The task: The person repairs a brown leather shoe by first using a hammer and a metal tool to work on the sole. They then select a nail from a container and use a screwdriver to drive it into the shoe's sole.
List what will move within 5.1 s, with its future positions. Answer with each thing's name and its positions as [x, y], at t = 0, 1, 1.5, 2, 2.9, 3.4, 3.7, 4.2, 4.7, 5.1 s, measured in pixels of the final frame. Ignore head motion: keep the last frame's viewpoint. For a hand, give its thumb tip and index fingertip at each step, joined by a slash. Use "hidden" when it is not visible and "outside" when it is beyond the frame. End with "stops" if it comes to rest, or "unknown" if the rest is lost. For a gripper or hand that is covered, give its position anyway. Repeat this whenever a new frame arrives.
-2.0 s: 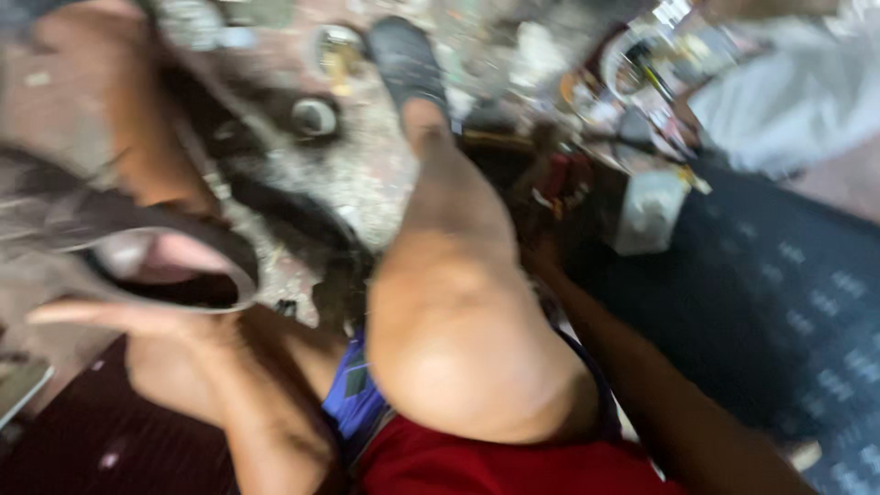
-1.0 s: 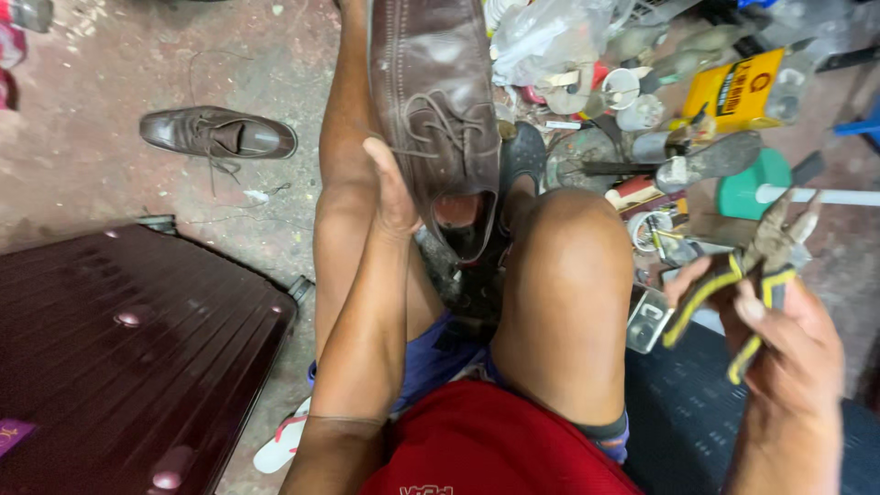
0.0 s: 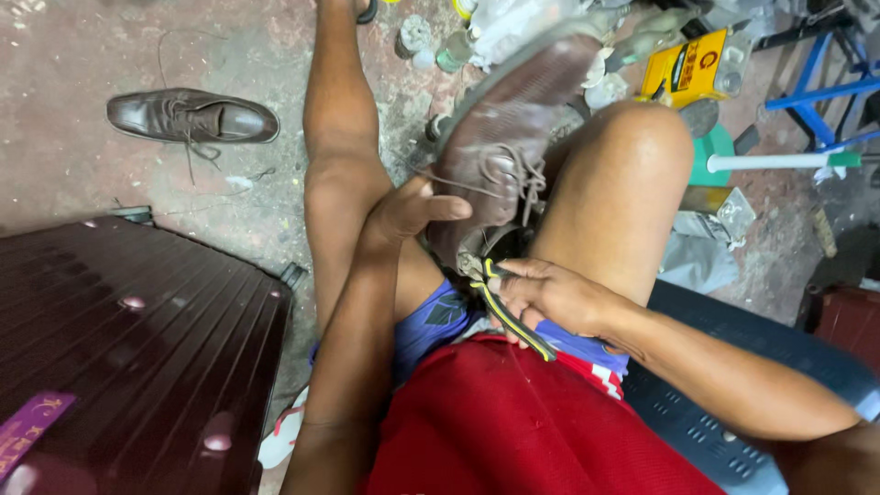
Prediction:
brown leather shoe: [506, 144] [407, 72] [340, 55] [355, 53] [364, 38] [371, 29] [374, 36] [406, 25] [399, 38] [400, 86]
yellow and black pliers: [498, 296] [686, 286] [658, 235] [602, 238] [627, 218] [635, 137] [608, 107] [598, 138] [559, 226] hidden
left hand: [456, 199]/[483, 177] [332, 97]/[412, 72] [276, 98]/[379, 80] [319, 76]/[359, 44] [331, 57]/[362, 45] [354, 59]/[359, 36] [364, 61]/[360, 36] [421, 56]/[382, 28] [368, 71]/[399, 43] [359, 101]/[414, 62]
right hand: [498, 287]/[496, 304] [701, 281]/[657, 276] [677, 225]/[658, 227] [609, 231]/[602, 239] [634, 216]/[626, 216] [641, 134]/[632, 136] [607, 116]/[605, 119] [606, 141]/[601, 139] [571, 227]/[560, 242] [724, 186]/[707, 158]

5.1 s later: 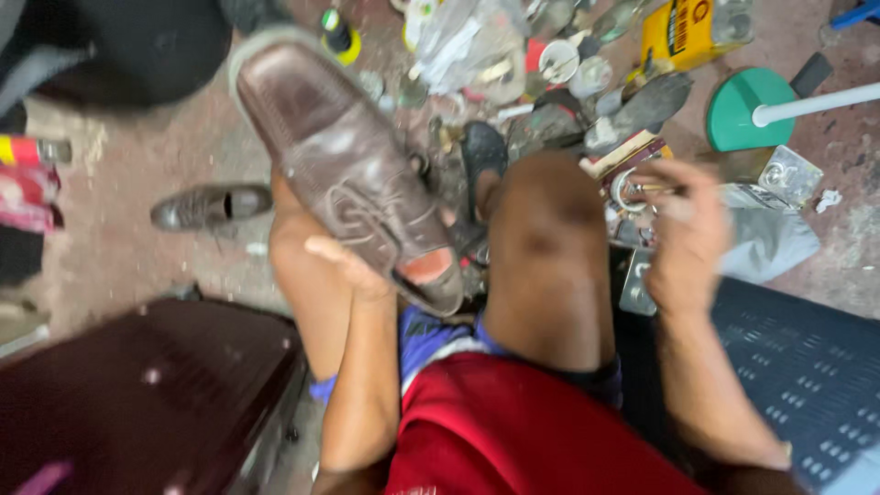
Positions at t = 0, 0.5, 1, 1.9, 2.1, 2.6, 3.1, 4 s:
brown leather shoe: [351, 172] [340, 222] [336, 228] [376, 194] [373, 200] [370, 209] [372, 202] [391, 204]
left hand: [310, 200]/[366, 143] [343, 260]/[364, 229] [415, 292]/[392, 262] [410, 262]/[396, 240] [405, 263]/[395, 243] [407, 269]/[401, 261] [394, 261]/[386, 239] [406, 263]/[395, 240]
right hand: [694, 208]/[674, 177] [419, 283]/[435, 233] [420, 269]/[423, 233] [440, 238]/[442, 215] [438, 243]/[444, 218] [436, 259]/[442, 231] [428, 258]/[429, 228] [425, 269]/[438, 212]

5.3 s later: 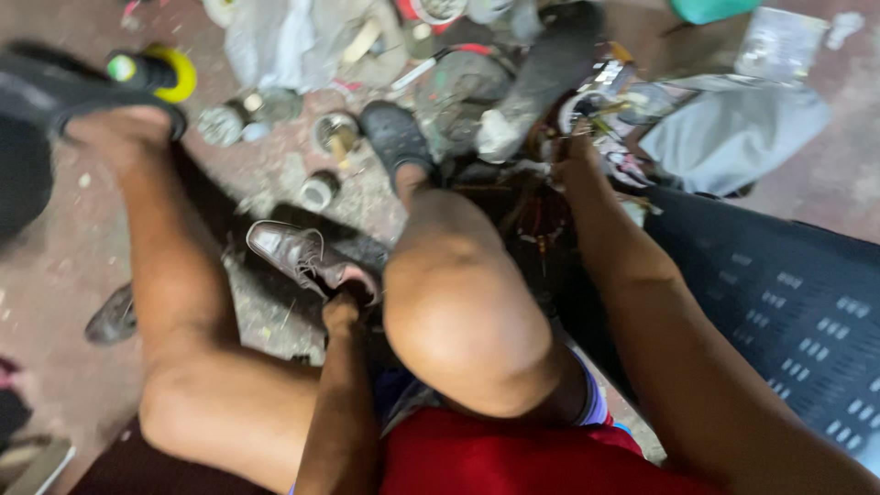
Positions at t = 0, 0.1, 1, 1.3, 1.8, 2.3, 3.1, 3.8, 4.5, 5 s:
brown leather shoe: [309, 258] [311, 266] [276, 405] [276, 405] [276, 405] [276, 405] hidden hidden hidden hidden
white plastic cup of nails and screws: [584, 117] [590, 110] [675, 127] [281, 343] [103, 433] [140, 415] [130, 456] [162, 420] [178, 385] [175, 421]
black marker with yellow label: hidden [608, 119] [719, 124] [272, 312] [73, 413] [109, 474] outside [129, 460] [98, 453] [96, 464]
small wooden-handled awl: hidden [612, 99] [733, 80] [189, 282] [33, 428] [103, 414] [80, 472] [108, 433] [124, 384] [130, 438]
left hand: [281, 200]/[308, 208] [279, 202]/[307, 207] [300, 267]/[314, 258] [118, 403]/[163, 333] [1, 470]/[33, 381] [46, 431]/[68, 374] [28, 493]/[78, 399] [54, 456]/[110, 365] [76, 418]/[127, 336] [66, 443]/[125, 363]
right hand: [580, 114]/[564, 118] [584, 109]/[570, 111] [670, 177]/[646, 167] [347, 371]/[322, 356] [73, 480]/[45, 449] [126, 463]/[37, 484] [131, 459]/[67, 482] [148, 465]/[95, 421] [158, 458]/[79, 455] [148, 467]/[83, 458]

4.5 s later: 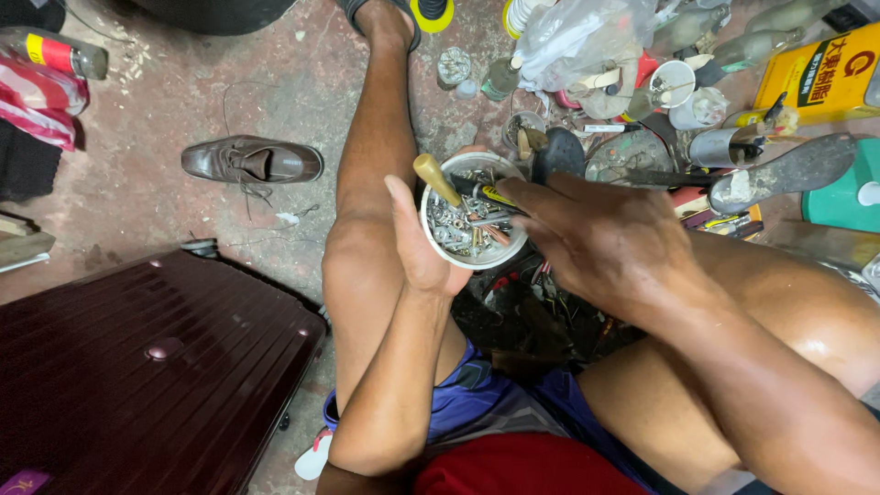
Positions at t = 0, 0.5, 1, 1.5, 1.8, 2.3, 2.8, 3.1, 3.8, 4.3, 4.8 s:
white plastic cup of nails and screws: [474, 210] [477, 230] [479, 248] [500, 232] [497, 223] [483, 219] [486, 220] [476, 216] stops
black marker with yellow label: [503, 197] [546, 195] [487, 175] [474, 166] [475, 159] [481, 158] stops
small wooden-handled awl: [439, 182] [425, 220] [422, 235] [459, 215] [507, 170] [538, 158] [520, 185] [517, 192] [511, 207] [507, 219] [530, 230]
left hand: [382, 180]/[478, 151] [384, 188]/[487, 164] [431, 189]/[493, 161] [455, 171]/[507, 155] [451, 163]/[500, 160] [429, 166]/[487, 139] [436, 167]/[493, 142] [427, 164]/[486, 138] [419, 165]/[472, 137] [420, 165]/[472, 140] [423, 164]/[475, 147]
right hand: [528, 232]/[507, 186] [596, 219]/[566, 181] [533, 195]/[527, 170] [500, 203]/[499, 153] [490, 192]/[496, 165] [555, 157]/[551, 133] [525, 202]/[522, 171] [509, 236]/[494, 216] [509, 271]/[482, 242] [525, 237]/[528, 220] [508, 240]/[505, 219]

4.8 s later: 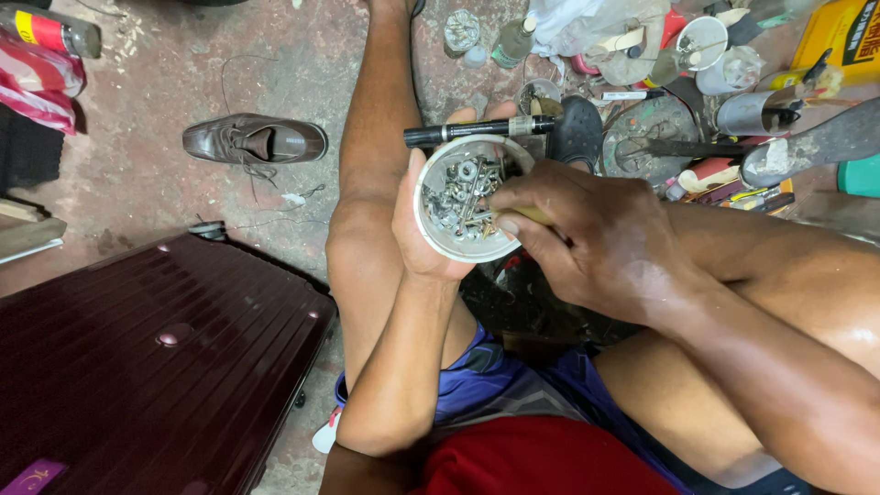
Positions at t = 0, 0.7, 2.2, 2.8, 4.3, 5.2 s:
right hand: [507, 226]/[502, 204] [515, 236]/[507, 209] [531, 231]/[520, 212] [536, 254]/[522, 229] [473, 235]/[467, 219] [534, 208]/[522, 195]

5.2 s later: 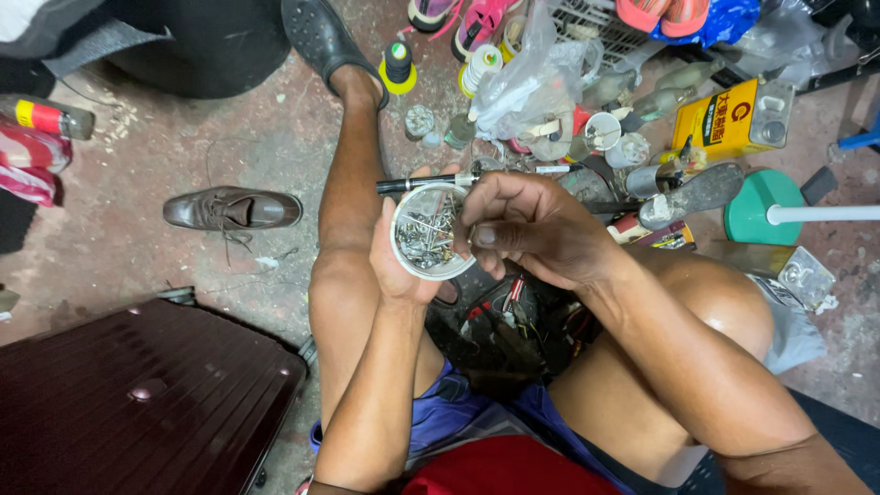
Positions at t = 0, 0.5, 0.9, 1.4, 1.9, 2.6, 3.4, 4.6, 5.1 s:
white plastic cup of nails and screws: [436, 231] [436, 227] [439, 225] [436, 228] [427, 224] [389, 197] [422, 186] [434, 177] [427, 180]
black marker with yellow label: [433, 182] [432, 185] [449, 181] [448, 188] [432, 180] [475, 239] stops
small wooden-handled awl: [478, 235] [487, 235] [472, 241] [470, 244] [461, 242] [429, 212] [460, 188] [447, 151] [435, 162]
left hand: [383, 199]/[428, 170] [388, 197]/[430, 175] [395, 199]/[438, 177] [389, 197]/[435, 171] [379, 195]/[426, 165] [331, 171]/[372, 154] [372, 166]/[406, 152] [237, 227]/[250, 183] [263, 193]/[281, 166]
right hand: [482, 233]/[473, 225] [484, 224]/[463, 216] [492, 194]/[495, 182] [500, 181]/[501, 172] [465, 192]/[464, 185] [502, 245]/[495, 243] [505, 156]/[503, 188] [450, 181]/[459, 188] [435, 180]/[449, 175]

